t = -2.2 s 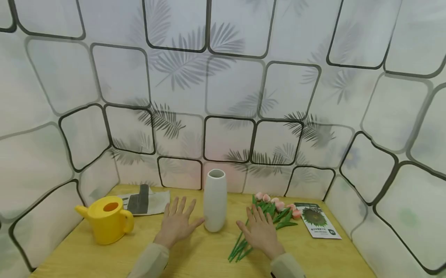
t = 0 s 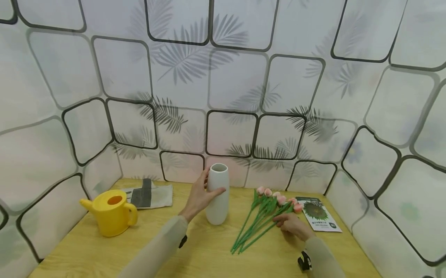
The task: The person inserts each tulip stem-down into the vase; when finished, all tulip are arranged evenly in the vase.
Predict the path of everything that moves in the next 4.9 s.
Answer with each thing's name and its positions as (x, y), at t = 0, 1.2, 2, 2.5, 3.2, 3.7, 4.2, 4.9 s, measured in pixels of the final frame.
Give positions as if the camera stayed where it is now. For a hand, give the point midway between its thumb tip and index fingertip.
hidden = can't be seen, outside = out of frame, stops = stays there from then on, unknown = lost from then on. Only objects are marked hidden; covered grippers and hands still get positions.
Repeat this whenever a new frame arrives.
pink tulip with green stem: (278, 222) (281, 205) (281, 190) (286, 177) (286, 164) (280, 156) (275, 147) (252, 144)
right hand: (278, 225) (281, 203) (280, 188) (283, 175) (281, 162) (275, 154) (269, 146) (248, 143)

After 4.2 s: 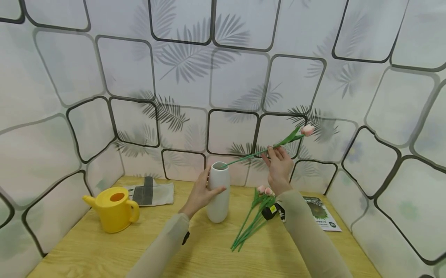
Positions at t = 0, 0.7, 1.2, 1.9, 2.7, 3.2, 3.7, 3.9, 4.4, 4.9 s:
pink tulip with green stem: (276, 146) (253, 143) (238, 145) (224, 152) (217, 160) stops
right hand: (270, 146) (249, 142) (236, 148) (224, 155) (221, 159) (225, 160) (233, 166) (238, 172) (249, 186) (261, 196)

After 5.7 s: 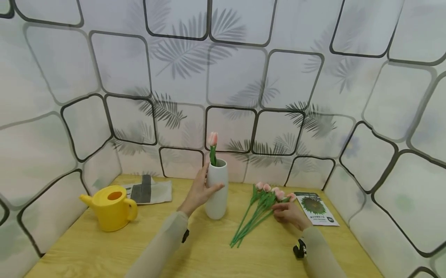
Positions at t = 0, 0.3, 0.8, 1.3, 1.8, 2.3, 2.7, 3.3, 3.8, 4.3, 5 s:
pink tulip with green stem: (272, 211) (273, 211) (275, 211) (280, 206) (282, 194) (282, 185) (283, 181) (283, 173) (285, 162) (282, 155) (268, 137)
right hand: (272, 209) (272, 210) (273, 210) (281, 200) (283, 192) (281, 185) (283, 179) (280, 173) (282, 161) (278, 152) (263, 137)

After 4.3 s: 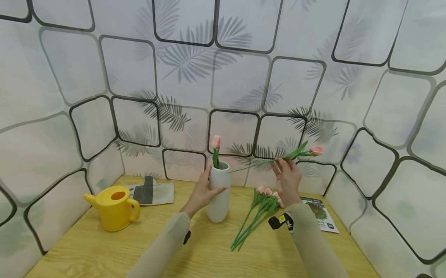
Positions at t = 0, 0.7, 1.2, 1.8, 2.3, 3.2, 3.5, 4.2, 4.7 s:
pink tulip with green stem: (284, 158) (271, 141) (255, 134) (240, 144) (225, 153) (221, 159) stops
right hand: (280, 155) (266, 140) (252, 133) (237, 145) (224, 156) (222, 159) (223, 159) (236, 169) (242, 180)

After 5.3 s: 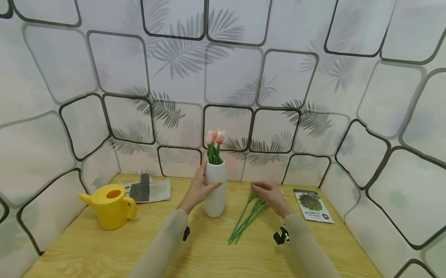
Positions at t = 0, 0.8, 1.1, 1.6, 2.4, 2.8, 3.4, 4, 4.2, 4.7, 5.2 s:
pink tulip with green stem: (261, 210) (261, 210) (262, 209) (267, 208) (274, 192) (276, 188) (279, 179) (280, 159) (279, 155) (274, 149) (268, 142)
right hand: (252, 185) (261, 209) (261, 211) (264, 206) (274, 192) (274, 188) (279, 176) (277, 157) (275, 153) (273, 147) (266, 140)

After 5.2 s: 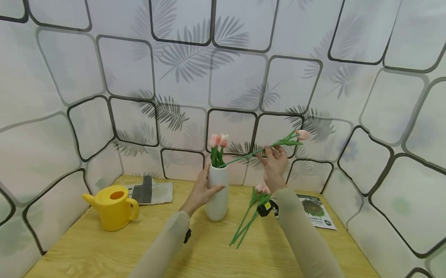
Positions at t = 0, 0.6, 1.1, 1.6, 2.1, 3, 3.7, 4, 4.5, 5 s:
pink tulip with green stem: (272, 146) (254, 136) (235, 142) (230, 151) (229, 153) (226, 159) stops
right hand: (269, 144) (253, 134) (234, 143) (228, 151) (227, 154) (225, 159) (224, 160) (226, 161) (235, 174) (249, 192)

